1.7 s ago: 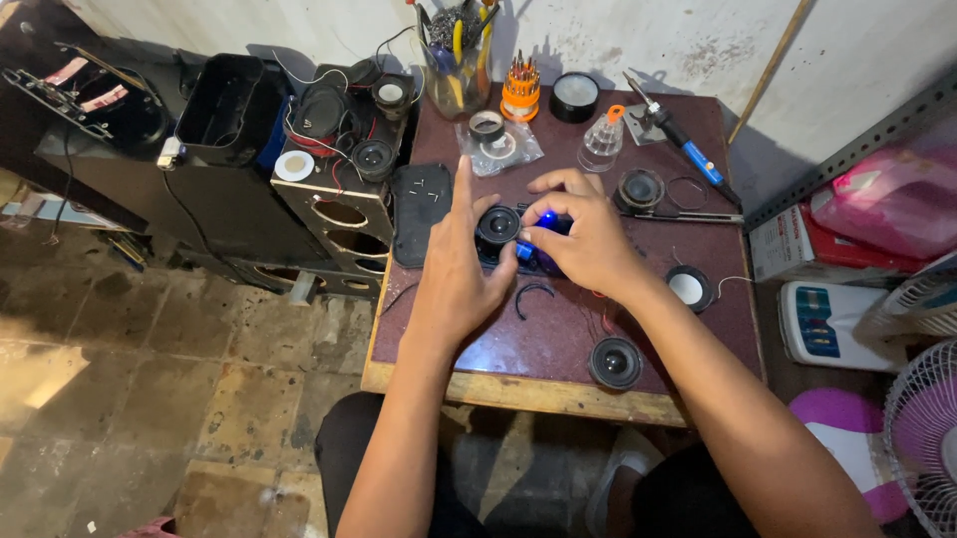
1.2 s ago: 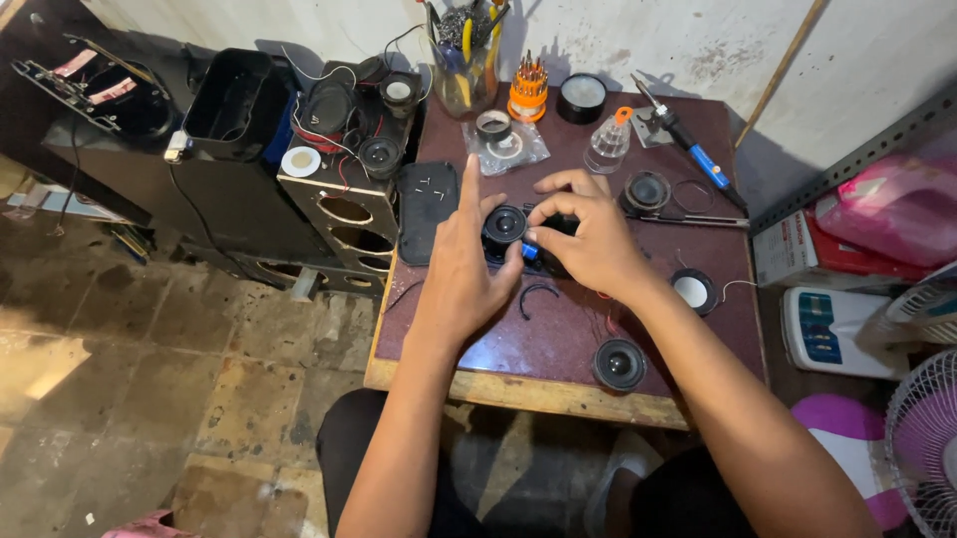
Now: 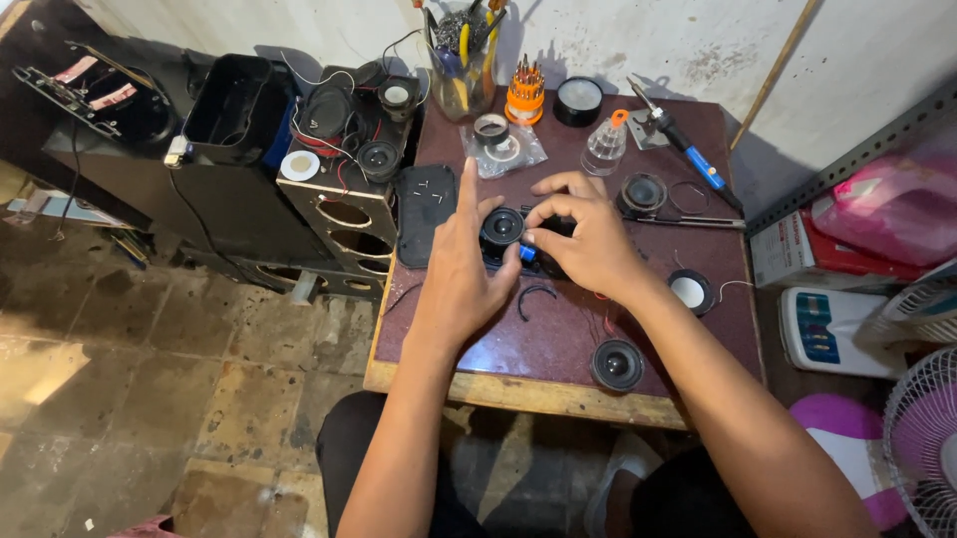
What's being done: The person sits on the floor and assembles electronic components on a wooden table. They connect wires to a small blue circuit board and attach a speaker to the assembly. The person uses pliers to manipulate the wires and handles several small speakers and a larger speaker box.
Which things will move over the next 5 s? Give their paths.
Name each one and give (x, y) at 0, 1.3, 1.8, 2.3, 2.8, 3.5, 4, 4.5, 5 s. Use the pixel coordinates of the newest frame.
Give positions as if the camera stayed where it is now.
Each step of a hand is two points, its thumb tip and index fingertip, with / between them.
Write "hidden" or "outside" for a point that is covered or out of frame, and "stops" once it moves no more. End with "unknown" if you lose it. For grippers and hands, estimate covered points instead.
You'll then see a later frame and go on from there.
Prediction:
small round black speaker driver: (502, 227) (502, 227) (503, 227) (503, 226) (503, 227) (466, 208) (461, 237) (480, 246) (485, 236)
left hand: (513, 248)/(466, 164) (514, 251)/(465, 164) (514, 250)/(467, 165) (515, 249)/(467, 162) (515, 249)/(469, 163) (490, 230)/(386, 148) (455, 254)/(401, 160) (495, 272)/(431, 178) (495, 262)/(443, 180)
right hand: (528, 236)/(531, 229) (528, 237)/(531, 226) (529, 235)/(531, 227) (527, 237)/(532, 226) (530, 237)/(531, 227) (542, 221)/(541, 211) (533, 231)/(534, 187) (489, 271)/(483, 239) (485, 268)/(486, 203)

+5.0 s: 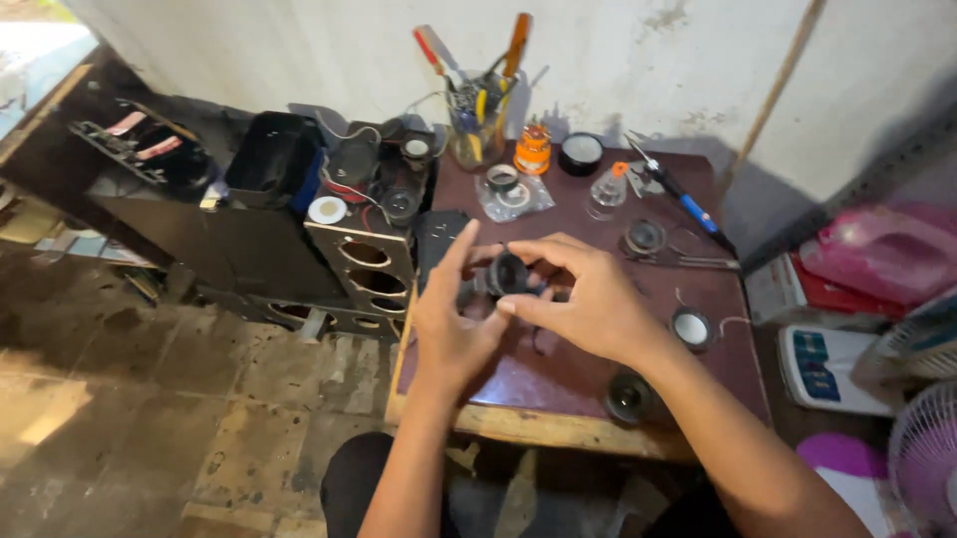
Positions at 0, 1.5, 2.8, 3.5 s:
small round black speaker driver: (505, 275) hidden (343, 110) (343, 110)
small black speaker with thin wire: (392, 129) hidden hidden (355, 74)
left hand: (515, 298)/(471, 225) (447, 261)/(433, 223) (450, 259)/(441, 222) (462, 269)/(448, 228)
right hand: (507, 303)/(508, 245) (362, 109)/(363, 120) (364, 131)/(384, 121) (359, 76)/(369, 78)

